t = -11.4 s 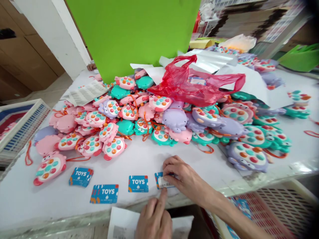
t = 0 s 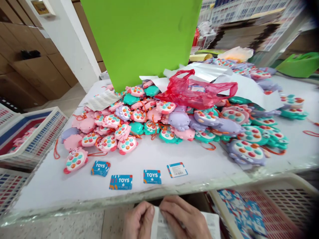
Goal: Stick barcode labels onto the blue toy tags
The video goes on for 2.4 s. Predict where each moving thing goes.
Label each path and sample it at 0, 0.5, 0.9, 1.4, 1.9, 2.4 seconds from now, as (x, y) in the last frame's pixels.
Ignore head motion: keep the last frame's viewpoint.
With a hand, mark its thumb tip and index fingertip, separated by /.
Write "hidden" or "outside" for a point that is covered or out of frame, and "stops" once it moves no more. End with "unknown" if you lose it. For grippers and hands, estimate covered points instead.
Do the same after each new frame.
white barcode label sheet: (169, 225) (170, 222) (169, 217) (167, 212) stops
white barcode label: hidden hidden (164, 186) (153, 178) stops
right hand: (166, 213)/(158, 214) (168, 213)/(163, 210) (169, 180)/(167, 186) (154, 171)/(152, 176) stops

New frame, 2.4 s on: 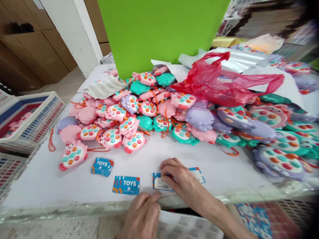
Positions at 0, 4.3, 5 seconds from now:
white barcode label sheet: (184, 227) hidden outside
blue TOYS tag: (196, 175) (274, 53) hidden
blue TOYS tag: (129, 185) hidden (126, 192)
white barcode label: (197, 176) (271, 54) hidden
right hand: (164, 176)/(161, 182) (285, 52)/(274, 56) (136, 202)/(125, 186)

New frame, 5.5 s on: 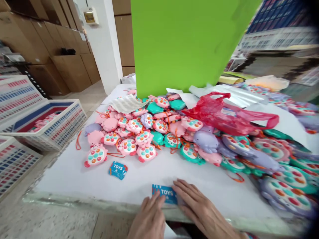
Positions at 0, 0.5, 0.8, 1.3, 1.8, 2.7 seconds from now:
blue TOYS tag: (168, 195) (183, 195) (190, 195) (194, 199) stops
blue TOYS tag: (157, 193) (165, 194) (166, 193) (163, 194) (160, 194) (156, 193)
blue TOYS tag: hidden (157, 190) (157, 190) (154, 191) (151, 192) (137, 196)
left hand: (152, 217)/(163, 210) (145, 217)/(160, 207) (147, 214)/(160, 199) (145, 213)/(156, 206) (140, 215)/(147, 219) (121, 218)/(130, 215)
right hand: (181, 205)/(171, 187) (194, 218)/(184, 196) (180, 221)/(169, 197) (176, 223)/(164, 198) (170, 226)/(160, 200) (170, 217)/(158, 197)

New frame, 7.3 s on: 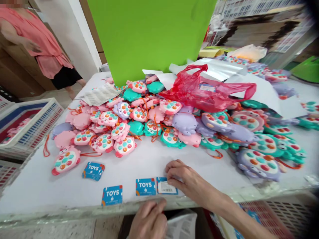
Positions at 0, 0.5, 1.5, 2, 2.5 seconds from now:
right hand: (169, 179)/(170, 187) (170, 180)/(172, 188) (171, 179)/(171, 188) (170, 179)/(169, 185) (164, 171)/(164, 154)

